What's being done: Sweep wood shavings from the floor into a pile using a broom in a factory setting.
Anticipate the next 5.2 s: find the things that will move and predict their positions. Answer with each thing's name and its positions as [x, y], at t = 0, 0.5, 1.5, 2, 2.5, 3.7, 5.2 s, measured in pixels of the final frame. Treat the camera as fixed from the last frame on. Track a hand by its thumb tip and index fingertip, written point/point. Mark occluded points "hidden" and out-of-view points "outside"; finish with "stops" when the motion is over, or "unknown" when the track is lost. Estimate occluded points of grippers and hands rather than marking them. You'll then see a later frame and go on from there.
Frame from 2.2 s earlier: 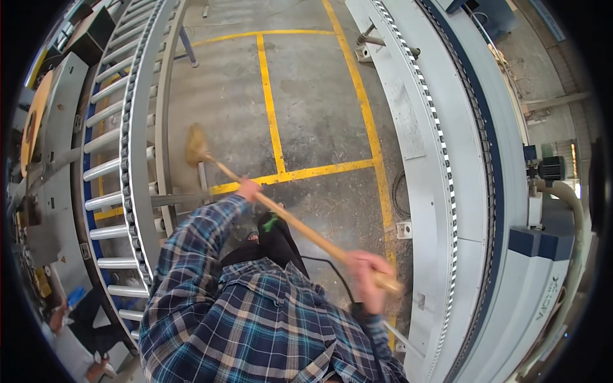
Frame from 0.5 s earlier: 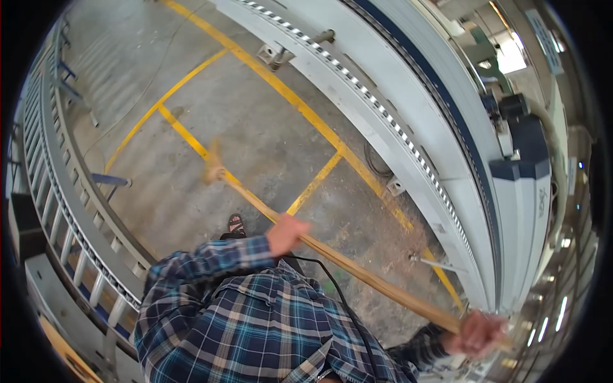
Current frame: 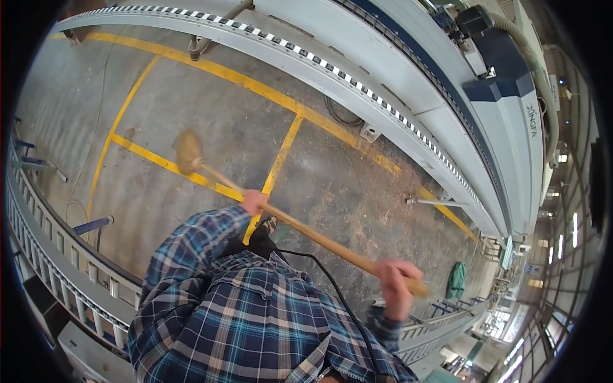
broom with bamboo handle: [278, 214] [349, 219] [334, 263] [348, 289] [350, 269] [337, 147] [397, 203]
left hand: [262, 205]/[262, 202] [318, 208]/[318, 204] [301, 254]/[304, 254] [327, 278]/[329, 276] [319, 246]/[318, 242] [304, 129]/[303, 129] [366, 181]/[369, 182]
right hand: [390, 270]/[388, 267] [458, 312]/[458, 313] [445, 309]/[447, 300] [437, 367]/[439, 361] [421, 340]/[421, 338] [399, 185]/[397, 181] [433, 261]/[436, 259]

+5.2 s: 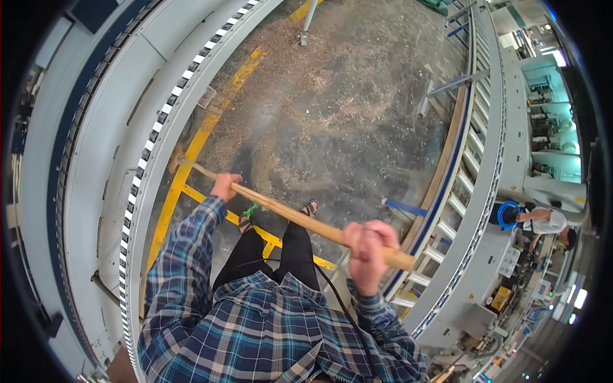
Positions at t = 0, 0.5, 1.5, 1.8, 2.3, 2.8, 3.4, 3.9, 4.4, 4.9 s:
broom with bamboo handle: [263, 201] [306, 210] [267, 219] [278, 207] [288, 230] [361, 196] [364, 233] [361, 278] [411, 244] [460, 247]
left hand: [241, 186]/[243, 180] [284, 202]/[289, 187] [235, 207]/[240, 199] [262, 190]/[266, 185] [270, 213]/[274, 206] [345, 170]/[347, 164] [342, 203]/[346, 198] [333, 250]/[338, 244] [371, 224]/[374, 221] [428, 223]/[429, 219]
right hand: [375, 241]/[377, 231] [483, 277]/[490, 270] [399, 238]/[403, 231] [393, 263]/[396, 252] [456, 268]/[455, 257] [522, 316]/[528, 310] [494, 324]/[495, 318] [531, 334]/[546, 295] [532, 266]/[532, 255] [569, 292]/[567, 293]

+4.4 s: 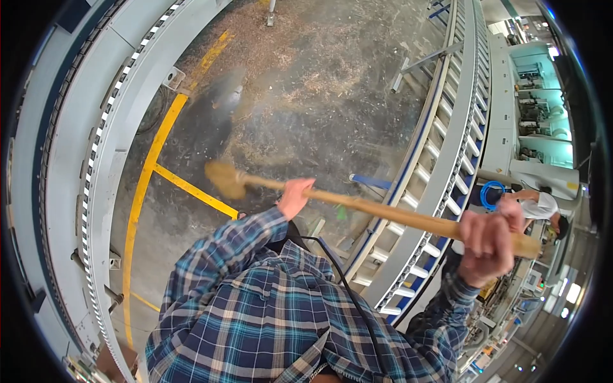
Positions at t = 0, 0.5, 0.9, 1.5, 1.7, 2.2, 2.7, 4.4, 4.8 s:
broom with bamboo handle: [328, 196] [386, 198] [405, 189] [272, 136] [267, 92] [246, 18] [261, 35] [275, 25] [297, 21]
left hand: [307, 185]/[310, 182] [363, 178]/[364, 174] [379, 169]/[381, 164] [252, 145]/[254, 140] [261, 115]/[264, 111] [243, 58]/[245, 54] [243, 78]/[249, 72] [247, 61]/[250, 59] [269, 65]/[275, 62]
right hand: [501, 226]/[498, 207] [570, 277]/[566, 278] [533, 284]/[527, 295] [432, 117]/[429, 109] [411, 39]/[403, 31] outside outside [408, 8]/[408, 1] [467, 9]/[467, 4]

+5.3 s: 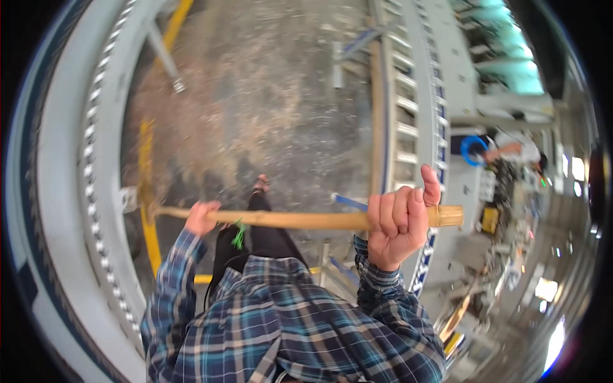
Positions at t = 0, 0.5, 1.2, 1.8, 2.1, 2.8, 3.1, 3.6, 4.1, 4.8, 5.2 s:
broom with bamboo handle: [254, 218] [233, 221] [230, 232] [179, 192] [206, 195] [231, 205] [200, 183] [198, 182] [217, 209] [202, 219] [226, 243]
left hand: [214, 211]/[215, 206] [205, 207]/[206, 204] [227, 223]/[228, 218] [181, 182]/[180, 176] [215, 172]/[214, 168] [225, 190]/[225, 179] [181, 177]/[179, 173] [183, 172]/[183, 170] [211, 202]/[206, 190] [191, 213]/[191, 208] [224, 228]/[218, 218]
right hand: [414, 192]/[421, 162] [324, 219]/[321, 199] [362, 220]/[361, 198] [316, 176]/[311, 165] [396, 237]/[405, 226] [456, 246]/[461, 236] [347, 205]/[346, 187] [280, 194]/[274, 190] [447, 179]/[443, 169] [338, 189]/[335, 175] [443, 233]/[451, 207]

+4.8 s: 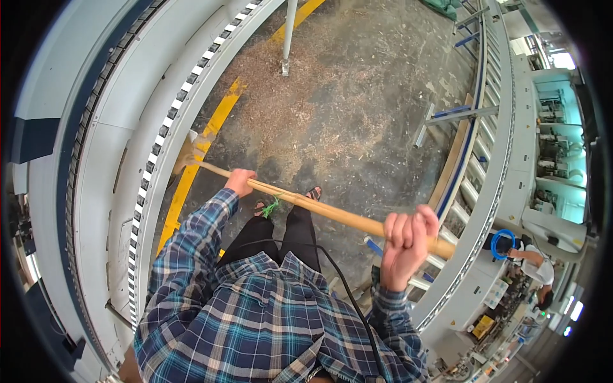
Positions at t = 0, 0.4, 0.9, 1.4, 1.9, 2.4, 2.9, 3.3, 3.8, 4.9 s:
broom with bamboo handle: [281, 193] [299, 224] [315, 222] [275, 159] [369, 216] [342, 221] [368, 272] [312, 235] [406, 203] [472, 239]
left hand: [258, 184]/[260, 180] [282, 213]/[283, 202] [297, 210]/[304, 202] [251, 138]/[254, 135] [340, 198]/[349, 191] [307, 192]/[313, 189] [327, 223]/[333, 217] [280, 223]/[279, 220] [374, 169]/[378, 165] [427, 202]/[429, 199]
right hand: [429, 224]/[434, 211] [488, 283]/[501, 264] [482, 300]/[491, 286] [349, 209]/[348, 202] [500, 349]/[512, 336] [448, 297]/[452, 284] [526, 365]/[545, 333] [432, 247]/[429, 237] [525, 305]/[532, 289] [557, 311]/[563, 301]

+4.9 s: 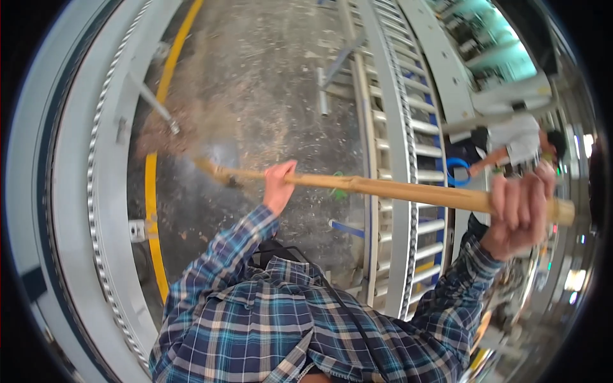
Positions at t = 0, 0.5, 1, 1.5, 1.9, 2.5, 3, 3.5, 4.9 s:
broom with bamboo handle: [321, 181] [342, 210] [313, 304] [263, 197] [297, 182] [310, 110] [377, 90] [350, 25] [224, 18]
left hand: [295, 168]/[296, 164] [311, 191]/[313, 189] [304, 301]/[309, 306] [255, 191]/[261, 193] [295, 190]/[306, 192] [295, 128]/[300, 127] [345, 130]/[353, 131] [328, 60]/[337, 60] [220, 71]/[218, 68]
right hand: [540, 189]/[539, 168] [490, 292]/[492, 276] unknown

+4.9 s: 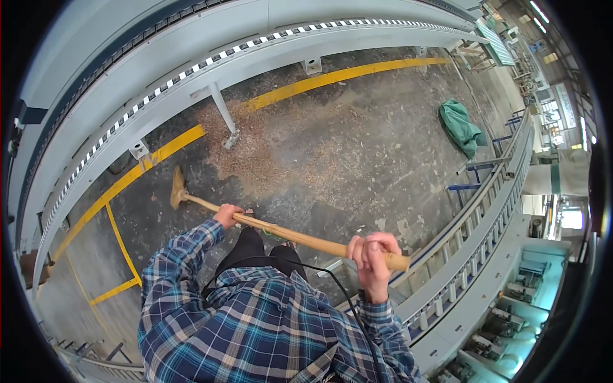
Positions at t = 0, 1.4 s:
broom with bamboo handle: [263, 226] [322, 233]
left hand: [242, 219]/[246, 214] [327, 213]/[330, 212]
right hand: [378, 245]/[376, 239] outside/[486, 382]

